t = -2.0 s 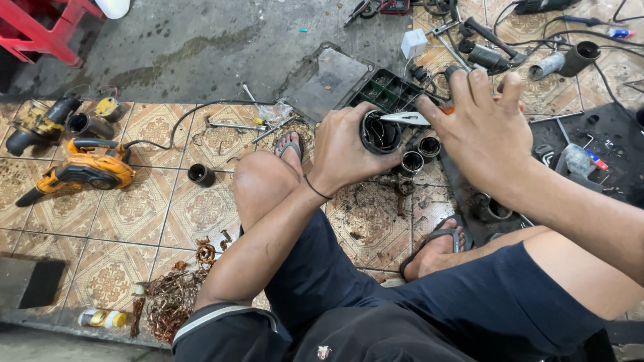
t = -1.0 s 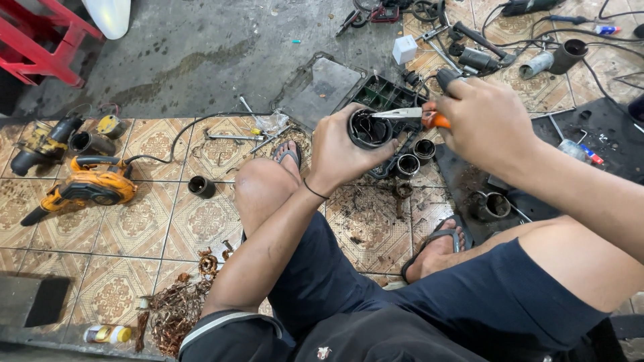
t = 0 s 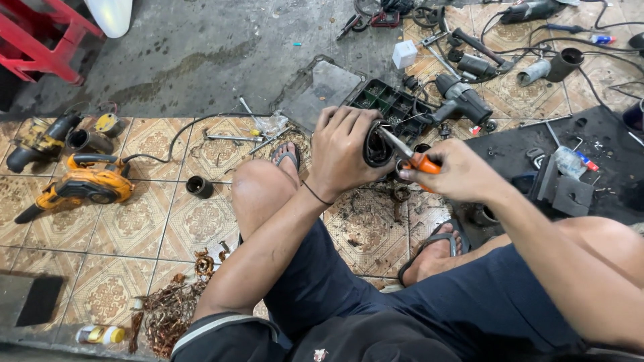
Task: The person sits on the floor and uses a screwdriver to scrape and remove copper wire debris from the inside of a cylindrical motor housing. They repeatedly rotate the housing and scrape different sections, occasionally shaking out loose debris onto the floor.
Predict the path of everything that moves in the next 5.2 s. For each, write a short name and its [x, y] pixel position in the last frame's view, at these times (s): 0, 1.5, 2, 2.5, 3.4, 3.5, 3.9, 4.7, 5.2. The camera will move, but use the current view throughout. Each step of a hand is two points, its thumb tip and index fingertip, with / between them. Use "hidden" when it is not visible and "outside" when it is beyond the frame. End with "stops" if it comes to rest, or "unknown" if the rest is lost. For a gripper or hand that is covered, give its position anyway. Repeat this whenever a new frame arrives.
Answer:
black cylindrical motor housing: [375, 144] [372, 145] [375, 149] [380, 169] [382, 177] [382, 178] [381, 170] [368, 170] [369, 163]
orange-handled needle-nose pliers: [418, 161] [423, 170] [423, 167] [441, 172] [400, 175] [396, 176] [408, 169] [427, 196] [413, 200]
left hand: [398, 156]/[379, 118] [389, 161]/[380, 123] [396, 168]/[384, 127] [393, 196]/[397, 159] [386, 209]/[383, 172] [387, 208]/[384, 168] [391, 202]/[387, 156] [395, 185]/[378, 142] [397, 181]/[381, 138]
right hand: [404, 178]/[438, 192] [418, 187]/[440, 192] [412, 183]/[433, 196] [486, 187]/[487, 198] [425, 161]/[435, 181] [421, 165]/[428, 184] [454, 178]/[454, 190] [428, 217]/[445, 233] [399, 217]/[410, 236]

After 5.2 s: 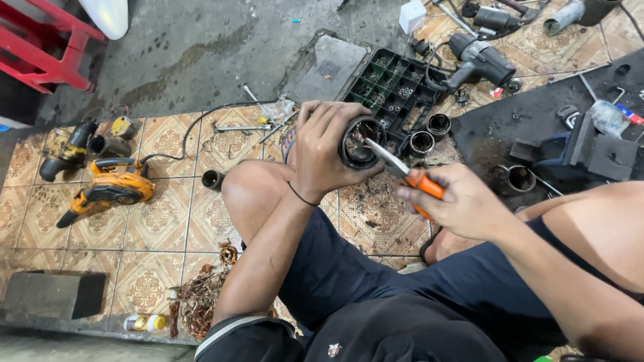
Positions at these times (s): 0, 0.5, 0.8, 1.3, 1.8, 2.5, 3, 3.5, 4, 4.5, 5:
black cylindrical motor housing: [361, 143] [373, 150] [373, 145] [364, 155] [371, 161] [356, 147] [375, 172] [375, 173] [364, 122] [352, 90] [350, 77]
orange-handled needle-nose pliers: [415, 178] [418, 168] [410, 159] [420, 181] [431, 178] [429, 180] [421, 173] [413, 167] [407, 161] [384, 155] [384, 149]
left hand: [394, 159]/[371, 114] [392, 175]/[383, 126] [394, 172]/[385, 119] [401, 182]/[385, 127] [406, 187]/[395, 134] [370, 155]/[383, 117] [408, 206]/[403, 145] [404, 204]/[401, 148] [382, 98]/[381, 97] [349, 67]/[362, 68] [350, 56]/[352, 65]
right hand: [401, 197]/[414, 217] [463, 186]/[465, 195] [443, 180]/[446, 180] [403, 179]/[411, 189] [411, 167]/[412, 173] [397, 179]/[423, 191] [439, 212]/[447, 192] [448, 194]/[453, 182] [388, 165]/[391, 173] [372, 162]/[381, 180] [376, 158]/[376, 172]

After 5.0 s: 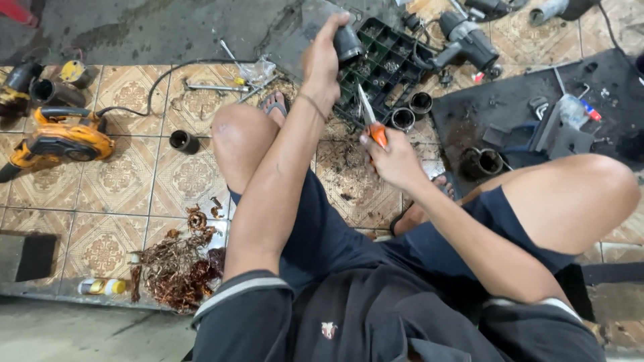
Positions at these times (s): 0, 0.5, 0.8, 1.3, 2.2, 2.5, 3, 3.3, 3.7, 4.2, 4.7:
black cylindrical motor housing: [345, 42] [270, 42] [324, 70] [392, 128] [374, 129] [385, 145] [373, 137] [368, 135] [361, 163] [371, 147] [377, 145]
orange-handled needle-nose pliers: [374, 127] [406, 198] [425, 165] [575, 188] [426, 177] [473, 139] [428, 172] [423, 165] [624, 69] [430, 169] [536, 119]
left hand: [349, 17]/[348, 29] [248, 9]/[258, 19] [306, 45]/[337, 34] [432, 154]/[406, 89] [382, 120]/[384, 112] [388, 171]/[391, 135] [385, 168]/[376, 129] [377, 162]/[367, 126] [374, 189]/[349, 169] [390, 169]/[362, 152] [404, 174]/[370, 150]
right hand: [365, 135]/[363, 150] [402, 215]/[400, 204] [414, 187]/[412, 142] [559, 199]/[532, 132] [414, 192]/[417, 197] [489, 163]/[490, 146] [421, 192]/[419, 160] [416, 180]/[411, 153] [600, 72]/[607, 90] [424, 179]/[418, 154] [508, 117]/[527, 98]

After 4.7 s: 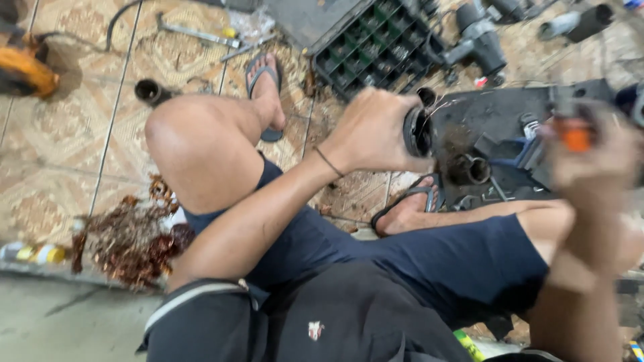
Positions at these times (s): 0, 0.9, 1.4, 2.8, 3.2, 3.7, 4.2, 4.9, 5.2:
black cylindrical motor housing: [417, 132] [408, 134] [411, 135] [416, 150] [417, 154] [425, 164] [414, 143] [421, 129] [417, 105]
orange-handled needle-nose pliers: [571, 132] [441, 156] [535, 129] [458, 174] [457, 173] [456, 165] [439, 163] [460, 144] [443, 145]
left hand: [441, 168]/[406, 136] [424, 167]/[400, 132] [428, 168]/[418, 147] [434, 179]/[416, 160] [435, 179]/[430, 147] [445, 197]/[441, 170] [427, 178]/[411, 139] [427, 163]/[433, 108] [420, 118]/[428, 78]
right hand: [543, 125]/[566, 110] [435, 164]/[426, 137] [523, 142]/[512, 128] [453, 187]/[452, 177] [445, 189]/[450, 190] [448, 176]/[449, 149] [428, 179]/[439, 167] [448, 163]/[455, 154] [423, 162]/[430, 162]

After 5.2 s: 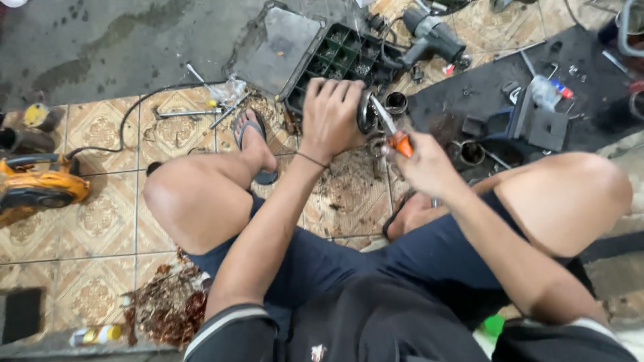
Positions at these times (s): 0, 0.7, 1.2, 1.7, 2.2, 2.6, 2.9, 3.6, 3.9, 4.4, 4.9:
black cylindrical motor housing: [364, 112] [351, 115] [340, 107] [342, 96] [359, 108] [362, 95] [382, 119] [390, 136] [383, 124] [365, 130] [376, 129]
orange-handled needle-nose pliers: [397, 139] [378, 144] [424, 154] [381, 168] [380, 156] [381, 143] [389, 154] [448, 152] [452, 149] [485, 151] [437, 149]
left hand: [373, 121]/[362, 87] [343, 111]/[354, 100] [366, 120]/[358, 104] [316, 72]/[358, 79] [351, 87]/[369, 87] [367, 83]/[372, 84] [404, 134]/[405, 105] [417, 163]/[407, 119] [404, 146]/[392, 101] [385, 159]/[379, 120] [395, 156]/[386, 111]
right hand: [384, 160]/[392, 158] [368, 153]/[377, 162] [423, 173]/[409, 160] [373, 188]/[373, 188] [362, 166]/[378, 175] [377, 156]/[371, 162] [377, 161]/[373, 163] [459, 165]/[469, 164] [444, 163]/[446, 163] [485, 170]/[482, 133] [454, 160]/[438, 162]

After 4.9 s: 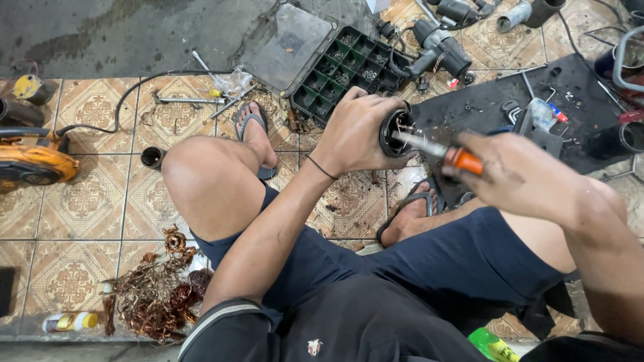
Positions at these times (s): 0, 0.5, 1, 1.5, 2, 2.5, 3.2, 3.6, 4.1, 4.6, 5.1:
black cylindrical motor housing: [396, 132] [395, 123] [394, 123] [398, 129] [388, 114] [376, 87] [372, 79] [354, 75] [325, 68] [371, 86] [372, 85]
orange-handled needle-nose pliers: [455, 157] [480, 109] [453, 180] [423, 175] [413, 171] [400, 151] [384, 143] [389, 185] [416, 169] [408, 151] [391, 155]
left hand: [413, 160]/[408, 114] [418, 150]/[407, 109] [418, 150]/[408, 102] [432, 159]/[424, 99] [429, 139]/[421, 94] [372, 60]/[377, 62] [370, 56]/[372, 69] [265, 32]/[279, 34] [299, 41]/[331, 43] [368, 62]/[381, 59] [368, 59]/[375, 64]
right hand: [472, 168]/[455, 170] [480, 126]/[484, 129] [456, 195]/[466, 187] [403, 184]/[400, 175] [391, 176]/[392, 178] [382, 154]/[390, 179] [371, 143]/[384, 156] [385, 195]/[384, 187] [413, 159]/[410, 164] [399, 164]/[395, 136] [379, 165]/[387, 150]

